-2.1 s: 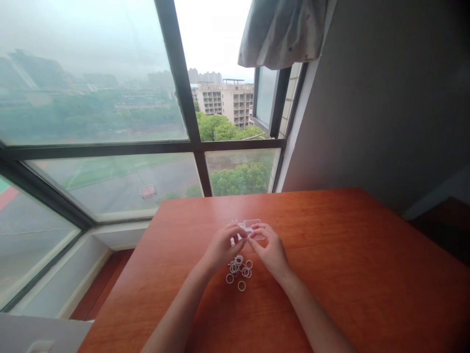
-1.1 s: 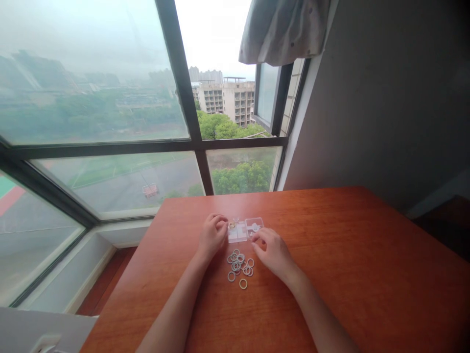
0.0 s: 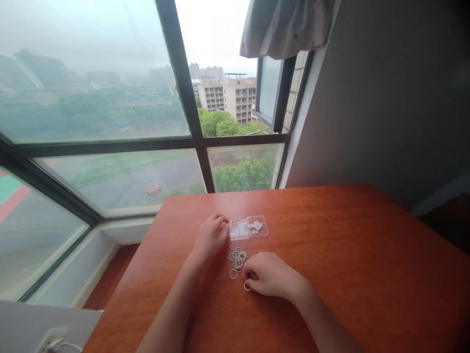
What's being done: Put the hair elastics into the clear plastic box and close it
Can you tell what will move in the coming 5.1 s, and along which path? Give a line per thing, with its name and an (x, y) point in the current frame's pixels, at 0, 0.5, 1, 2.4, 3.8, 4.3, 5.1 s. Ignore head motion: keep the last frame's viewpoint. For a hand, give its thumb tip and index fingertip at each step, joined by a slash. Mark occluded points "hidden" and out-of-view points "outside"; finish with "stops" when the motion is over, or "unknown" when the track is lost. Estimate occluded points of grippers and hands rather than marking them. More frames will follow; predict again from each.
white hair elastic: (248, 285) (253, 235) (251, 230) hidden hidden hidden hidden
left hand: (227, 226)/(230, 225) (240, 227)/(242, 227) (245, 231)/(248, 233) (226, 222)/(230, 220) (230, 222)/(232, 222) (229, 222)/(231, 220) (235, 221)/(235, 223)
right hand: (252, 281)/(248, 287) (254, 240)/(253, 243) (257, 235)/(256, 238) (248, 255)/(247, 256) (261, 237)/(257, 237) (259, 256)/(255, 255) (255, 259)/(254, 259)

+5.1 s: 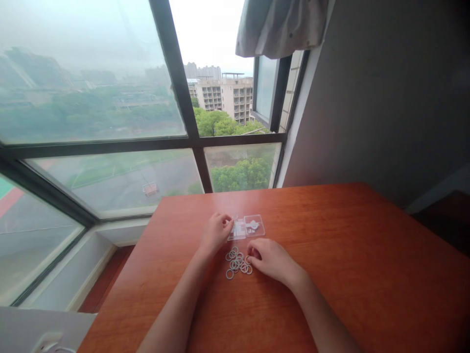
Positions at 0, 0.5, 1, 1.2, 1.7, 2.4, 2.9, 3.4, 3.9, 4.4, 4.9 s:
white hair elastic: (249, 259) (249, 259) (249, 258) (249, 258) (249, 258) (249, 259) (249, 259) (249, 250) (248, 238) (230, 229) (232, 234)
left hand: (231, 221)/(232, 223) (230, 226)/(231, 225) (228, 227)/(231, 226) (229, 227)/(232, 226) (229, 224)/(231, 224) (229, 232)/(228, 228) (232, 239)/(231, 239) (235, 231)/(236, 230) (246, 240)/(246, 242) (225, 226)/(226, 228) (221, 224)/(223, 225)
right hand: (251, 259)/(251, 259) (251, 259)/(250, 259) (251, 259)/(251, 259) (250, 259)/(251, 260) (251, 259)/(251, 260) (251, 260)/(250, 260) (254, 260)/(251, 259) (252, 250)/(249, 251) (251, 240)/(250, 240) (256, 246)/(253, 245) (250, 267)/(249, 265)

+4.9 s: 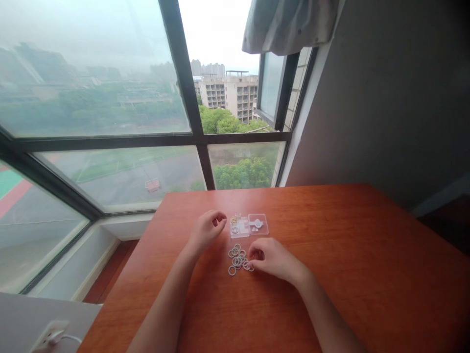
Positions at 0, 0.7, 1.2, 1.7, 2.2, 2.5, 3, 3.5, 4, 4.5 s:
white hair elastic: (247, 265) (249, 263) (253, 235) (234, 223) hidden hidden hidden hidden hidden hidden
white hair elastic: (250, 267) (250, 267) (250, 267) (250, 267) (250, 267) (252, 266) (253, 267) (252, 235) (235, 223) hidden
left hand: (224, 221)/(226, 222) (224, 221)/(227, 222) (251, 238)/(251, 239) (231, 223)/(232, 226) (228, 226)/(230, 227) (225, 224)/(227, 225) (227, 224)/(229, 225) (250, 236)/(249, 239) (234, 225)/(235, 227) (229, 221)/(229, 219)
right hand: (252, 264)/(252, 262) (254, 264)/(252, 266) (255, 236)/(257, 239) (257, 238)/(257, 241) (253, 263)/(253, 262) (254, 267)/(253, 263) (256, 266)/(256, 266) (255, 239)/(256, 242) (255, 239)/(255, 242) (250, 258)/(249, 259)

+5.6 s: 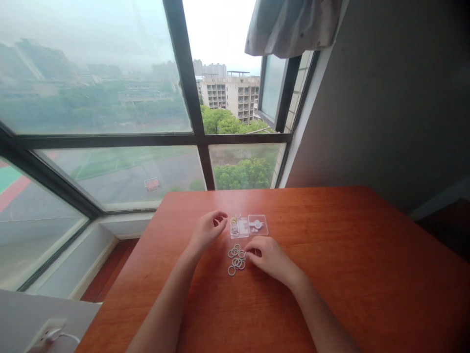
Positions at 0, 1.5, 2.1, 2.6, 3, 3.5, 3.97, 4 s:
right hand: (248, 254)/(245, 256) (245, 249)/(243, 251) (244, 253)/(244, 256) (246, 252)/(245, 254) (246, 252)/(245, 253) (247, 252)/(241, 254) (248, 246)/(245, 247) (248, 244)/(245, 246)

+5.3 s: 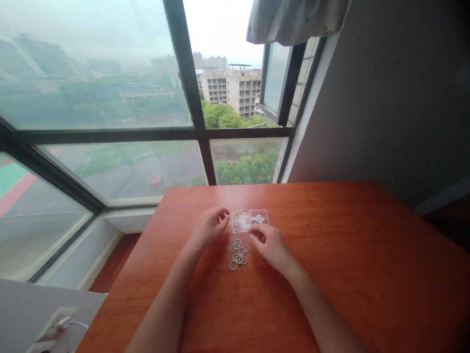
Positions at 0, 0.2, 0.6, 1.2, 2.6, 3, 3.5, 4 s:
white hair elastic: hidden (240, 258) (239, 259) (242, 256) (241, 259) (244, 245) (250, 231) (235, 215)
left hand: (228, 218)/(230, 217) (228, 218)/(230, 217) (228, 218)/(230, 218) (229, 219)/(230, 218) (229, 220)/(232, 218) (236, 220)/(238, 220) (252, 230)/(251, 234) (233, 212)/(232, 214)
right hand: (253, 236)/(249, 235) (248, 245)/(245, 247) (241, 264)/(238, 259) (245, 254)/(244, 257) (245, 261)/(243, 266) (247, 246)/(246, 249) (253, 233)/(252, 238) (256, 233)/(253, 236)

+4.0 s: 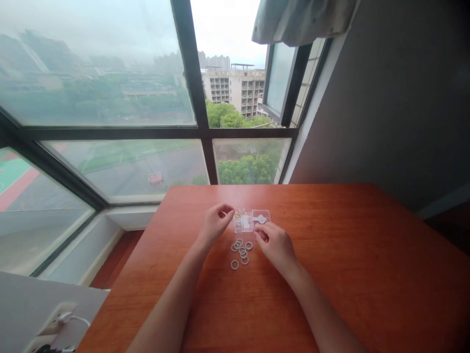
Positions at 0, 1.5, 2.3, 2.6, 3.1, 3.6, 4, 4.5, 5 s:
white hair elastic: (249, 245) (249, 246) (252, 248) (252, 251) (255, 228) (253, 230) (241, 218) (238, 221) (238, 223)
left hand: (235, 212)/(234, 214) (230, 212)/(234, 211) (232, 214)/(237, 213) (233, 216)/(238, 214) (251, 227)/(250, 230) (251, 231)/(251, 235) (240, 215)/(240, 216) (234, 215)/(236, 215) (232, 214)/(234, 214)
right hand: (258, 232)/(255, 236) (254, 245)/(253, 247) (254, 244)/(253, 245) (255, 248)/(255, 251) (258, 232)/(258, 234) (255, 232)/(256, 235) (254, 237)/(252, 239) (254, 243)/(252, 246) (248, 263)/(250, 261)

